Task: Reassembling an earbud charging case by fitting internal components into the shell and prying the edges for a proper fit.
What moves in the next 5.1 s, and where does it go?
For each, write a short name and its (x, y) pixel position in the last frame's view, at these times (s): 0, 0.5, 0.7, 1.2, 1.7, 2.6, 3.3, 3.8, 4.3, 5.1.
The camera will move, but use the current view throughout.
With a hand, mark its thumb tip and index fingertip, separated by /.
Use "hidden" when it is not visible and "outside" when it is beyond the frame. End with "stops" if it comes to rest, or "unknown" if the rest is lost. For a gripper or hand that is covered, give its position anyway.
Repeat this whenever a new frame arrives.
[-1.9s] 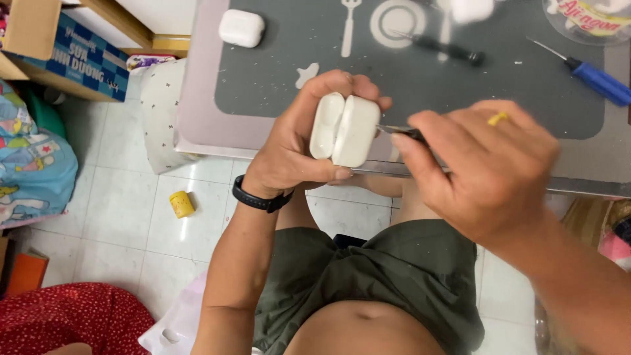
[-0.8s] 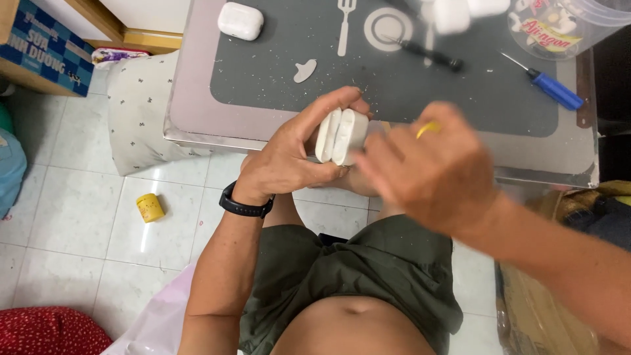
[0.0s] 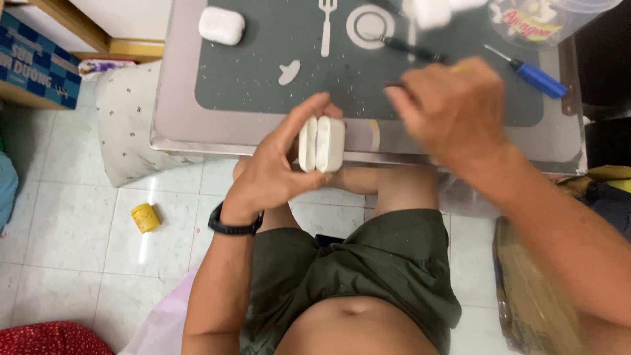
white earbud charging case: (321, 144) (319, 159) (319, 156) (321, 186) (324, 139) (324, 107) (304, 87) (324, 87) (331, 94) (333, 96)
black-handled pry knife: (402, 91) (440, 106) stops
left hand: (331, 175)/(325, 94) (330, 193)/(316, 109) (322, 194)/(322, 110) (323, 215)/(327, 141) (344, 149)/(325, 88) (300, 86)/(305, 74) (290, 101)/(284, 59) (305, 94)/(313, 68) (308, 98)/(313, 75) (318, 176)/(321, 180)
right hand: (386, 87)/(412, 94) (450, 191)/(441, 189) (444, 279)/(443, 286) (318, 140)/(363, 80) (344, 135)/(339, 104) (331, 132)/(338, 64) (417, 196)/(419, 188) (434, 264)/(411, 257) (363, 136)/(372, 99) (342, 112)/(348, 72)

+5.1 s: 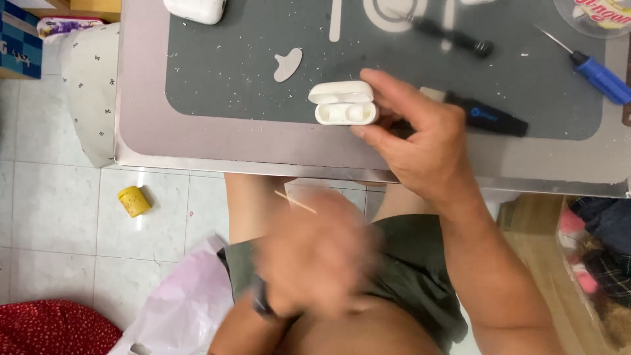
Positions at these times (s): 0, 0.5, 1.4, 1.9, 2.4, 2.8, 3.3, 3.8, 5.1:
white earbud charging case: (344, 104) (339, 106) (344, 110) (354, 111) (354, 99) (370, 127) (315, 132) (335, 140) (342, 145)
black-handled pry knife: (479, 113) (479, 113) (479, 113) (473, 115) (413, 98) (407, 64) (403, 54) (413, 174) (392, 161)
right hand: (355, 124)/(366, 75) (353, 127)/(363, 80) (369, 132)/(356, 65) (482, 140)/(490, 90) (427, 113)/(419, 84) (383, 109)/(386, 72) (404, 89)/(399, 43) (415, 185)/(407, 148) (403, 170)/(394, 143)

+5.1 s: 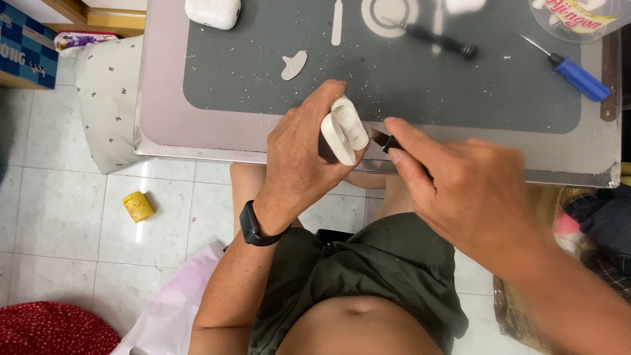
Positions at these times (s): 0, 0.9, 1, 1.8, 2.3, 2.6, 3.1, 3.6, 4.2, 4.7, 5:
white earbud charging case: (345, 130) (344, 130) (344, 130) (345, 130) (353, 131) (354, 131) (354, 139) (358, 142) (341, 137) (326, 114) (321, 111)
black-handled pry knife: (390, 145) (391, 148) (390, 147) (389, 145) (374, 133) (377, 130) (382, 129) (390, 128) (387, 159) (377, 180) (364, 172)
left hand: (361, 133)/(343, 92) (355, 134)/(342, 95) (355, 134)/(343, 97) (353, 132)/(344, 95) (362, 141)/(349, 101) (355, 148)/(350, 100) (353, 151)/(357, 108) (365, 150)/(366, 108) (360, 176)/(345, 96) (323, 139)/(317, 83) (298, 106)/(331, 102)
right hand: (400, 152)/(392, 127) (403, 152)/(391, 133) (405, 151)/(391, 133) (401, 152)/(391, 135) (385, 137)/(401, 147) (389, 134)/(407, 149) (395, 134)/(409, 151) (406, 129)/(414, 150) (393, 166)/(345, 153) (347, 164)/(343, 88) (328, 112)/(326, 105)

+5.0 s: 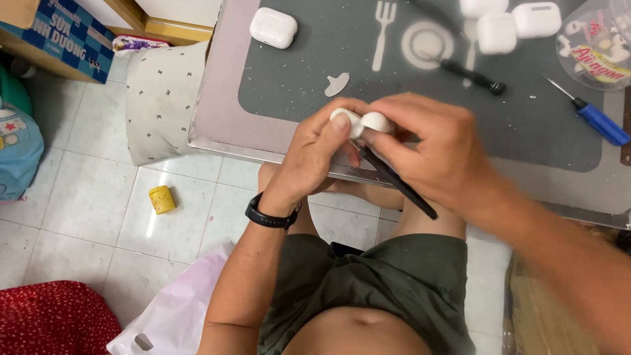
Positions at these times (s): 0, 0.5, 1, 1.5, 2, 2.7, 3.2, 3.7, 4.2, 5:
white earbud charging case: (361, 123) (367, 120) (360, 110) (369, 123) (362, 125) (329, 107) (323, 100) (321, 94) (338, 112) (340, 107)
black-handled pry knife: (394, 178) (389, 175) (392, 145) (401, 145) (393, 151) (376, 140) (372, 137) (363, 140) (375, 147) (374, 150)
left hand: (344, 117)/(369, 117) (349, 104)/(373, 114) (347, 127)/(349, 80) (362, 153)/(358, 88) (364, 140)/(376, 99) (366, 115)/(357, 93) (361, 114)/(356, 87) (357, 111)/(353, 84) (368, 122)/(365, 94) (374, 119)/(365, 96)
right hand: (367, 125)/(367, 119) (369, 120)/(373, 126) (374, 158)/(376, 113) (387, 156)/(377, 145) (383, 164)/(391, 144) (369, 150)/(385, 145) (362, 150)/(395, 155) (349, 149)/(381, 160) (371, 156)/(396, 163) (366, 160)/(396, 158)

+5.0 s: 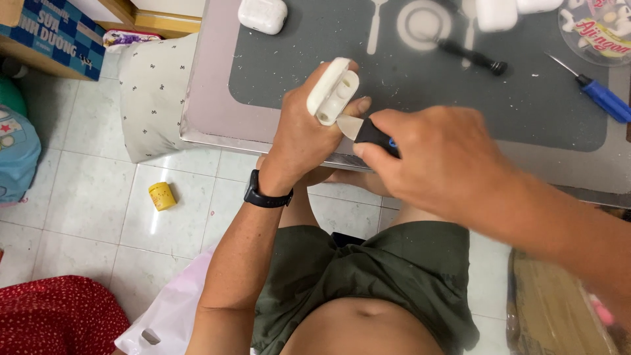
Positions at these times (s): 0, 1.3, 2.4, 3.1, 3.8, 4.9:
white earbud charging case: (332, 92) (331, 97) (353, 109) (332, 97) (320, 89) (320, 89)
black-handled pry knife: (370, 135) (397, 118) (393, 110) (381, 107) (376, 102) (371, 108)
left hand: (368, 102)/(358, 79) (359, 102)/(354, 68) (366, 102)/(365, 83) (358, 103)/(344, 68) (354, 98)/(348, 70) (359, 108)/(358, 81)
right hand: (361, 146)/(393, 143) (385, 127)/(396, 142) (374, 115)/(404, 130) (370, 115)/(412, 120) (365, 110)/(382, 130) (373, 114)/(375, 141)

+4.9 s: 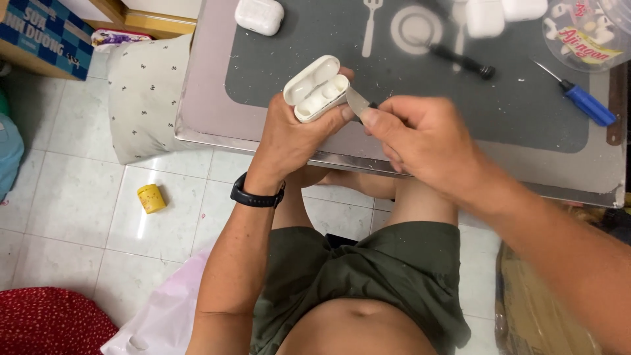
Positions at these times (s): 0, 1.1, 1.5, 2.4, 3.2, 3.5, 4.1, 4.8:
white earbud charging case: (317, 89) (324, 92) (344, 109) (342, 102) (335, 83) (332, 82) (334, 87) (351, 90)
black-handled pry knife: (366, 107) (381, 117) (387, 119) (363, 130) (350, 131) (351, 141) (391, 108) (397, 68)
left hand: (355, 107)/(353, 81) (344, 108)/(350, 76) (361, 117)/(362, 85) (350, 117)/(349, 125) (344, 99)/(333, 111) (342, 95)/(344, 61) (358, 105)/(348, 95) (367, 117)/(365, 91)
right hand: (368, 114)/(370, 140) (365, 125)/(399, 147) (368, 133)/(430, 145) (358, 142)/(388, 161) (347, 136)/(365, 164) (346, 134)/(359, 163) (348, 113)/(361, 68) (369, 71)/(370, 68)

